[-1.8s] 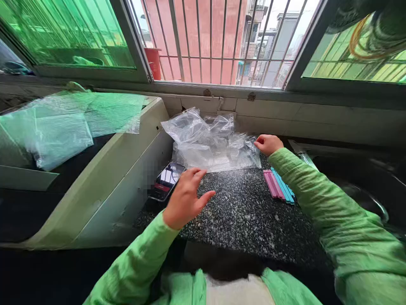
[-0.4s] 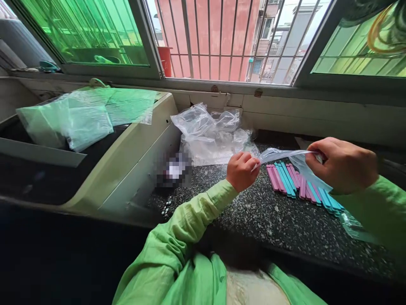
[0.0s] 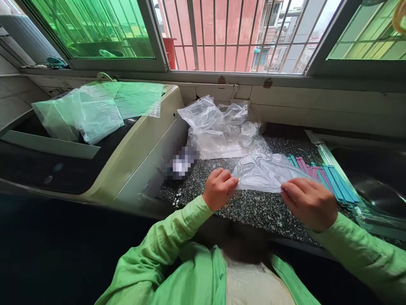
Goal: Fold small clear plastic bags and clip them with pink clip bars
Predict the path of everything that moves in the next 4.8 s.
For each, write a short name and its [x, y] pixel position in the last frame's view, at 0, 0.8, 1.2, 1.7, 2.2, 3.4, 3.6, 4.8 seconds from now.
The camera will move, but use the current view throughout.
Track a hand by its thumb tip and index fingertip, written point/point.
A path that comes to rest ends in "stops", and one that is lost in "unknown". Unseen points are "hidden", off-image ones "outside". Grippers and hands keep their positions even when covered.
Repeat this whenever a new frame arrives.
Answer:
small clear plastic bag: [265, 173] [245, 193] [244, 194] [239, 198] [240, 199] [245, 177] [244, 178] [245, 185]
left hand: [237, 182]/[236, 182] [210, 204]/[215, 204] [204, 196]/[209, 195] [197, 207]/[206, 198] [219, 177]/[217, 172] [215, 158]/[213, 159] [215, 159]/[213, 160] [229, 174]/[232, 168]
right hand: [282, 188]/[282, 189] [278, 219]/[274, 218] [295, 214]/[293, 214] [267, 173]/[267, 170] [267, 173]/[268, 175] [277, 157]/[283, 156] [276, 159]/[282, 160] [245, 164]/[246, 166]

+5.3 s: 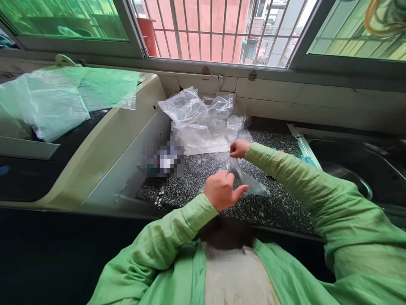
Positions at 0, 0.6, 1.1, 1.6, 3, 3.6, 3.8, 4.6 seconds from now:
small clear plastic bag: [242, 178] [240, 178] [236, 192] [226, 183] [223, 186] [222, 184] stops
left hand: [246, 185]/[230, 184] [237, 180]/[234, 182] [220, 178]/[220, 183] [209, 156]/[207, 159] [224, 157]/[219, 159] [221, 156]/[220, 159] [221, 154]/[219, 155] [210, 164]/[210, 165]
right hand: [232, 157]/[232, 158] [235, 154]/[234, 156] [249, 159]/[259, 160] [245, 153]/[242, 148] [250, 195]/[254, 188] [249, 192]/[250, 197] [250, 193]/[250, 197] [252, 185]/[248, 181]

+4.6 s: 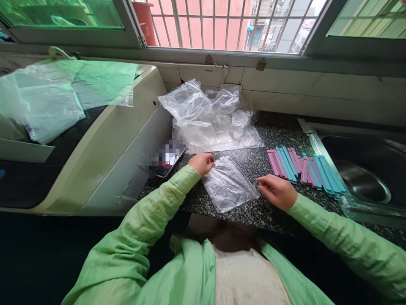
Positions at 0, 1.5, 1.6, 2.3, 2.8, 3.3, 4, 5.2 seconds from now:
small clear plastic bag: [229, 183] [242, 157] [243, 160] [230, 185] [229, 181] [226, 185] [227, 184] [240, 172]
left hand: [214, 164]/[214, 164] [216, 141]/[218, 142] [212, 156]/[213, 158] [202, 197]/[202, 201] [202, 196]/[202, 199] [194, 180]/[196, 181] [225, 203]/[219, 204] [218, 163]/[216, 164]
right hand: [260, 187]/[255, 182] [275, 161]/[274, 163] [278, 172]/[277, 173] [263, 199]/[260, 200] [262, 190]/[261, 193] [251, 197]/[248, 196] [235, 168]/[236, 169] [253, 159]/[261, 162]

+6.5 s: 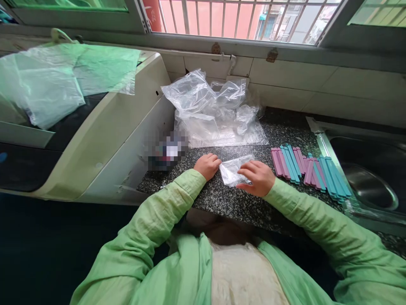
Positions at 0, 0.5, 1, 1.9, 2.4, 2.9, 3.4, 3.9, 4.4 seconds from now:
small clear plastic bag: [235, 170] [235, 163] [250, 156] [257, 159] [244, 160] [238, 172] [239, 173] [244, 178] [246, 169]
left hand: [219, 163]/[217, 165] [215, 159]/[218, 156] [233, 150]/[232, 146] [240, 146]/[240, 148] [232, 149]/[231, 151] [232, 153]/[232, 157] [234, 157]/[233, 162] [238, 157]/[236, 162] [244, 149]/[240, 148]
right hand: [237, 185]/[238, 172] [243, 169]/[241, 171] [261, 157]/[262, 162] [266, 158]/[266, 162] [275, 154]/[273, 146] [264, 161]/[265, 164] [260, 164]/[262, 166] [262, 162]/[261, 162] [267, 155]/[266, 159]

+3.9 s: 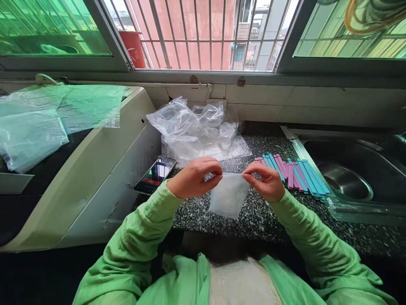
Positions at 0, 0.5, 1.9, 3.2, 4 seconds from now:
small clear plastic bag: [229, 194] [231, 184] [230, 195] [226, 196] [226, 187]
left hand: [221, 175]/[220, 180] [226, 166]/[224, 165] [231, 172]/[227, 178] [232, 175]/[229, 174] [227, 167]/[222, 172]
right hand: [244, 176]/[243, 175] [248, 169]/[248, 172] [235, 176]/[237, 179] [235, 175]/[237, 179] [232, 174]/[234, 178]

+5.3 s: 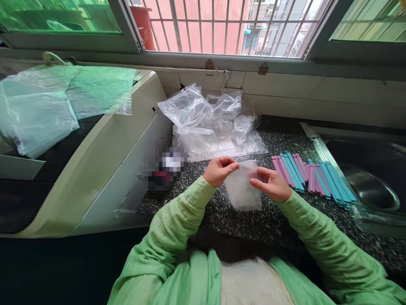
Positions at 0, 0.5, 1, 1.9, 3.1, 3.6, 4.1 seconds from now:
small clear plastic bag: [243, 185] [242, 179] [239, 176] [237, 173] [233, 167] [238, 174] [238, 178]
left hand: [244, 165]/[236, 169] [240, 161]/[234, 165] [236, 157]/[231, 162] [232, 154]/[228, 158] [225, 149]/[221, 154] [236, 157]/[230, 162] [236, 158]/[230, 162]

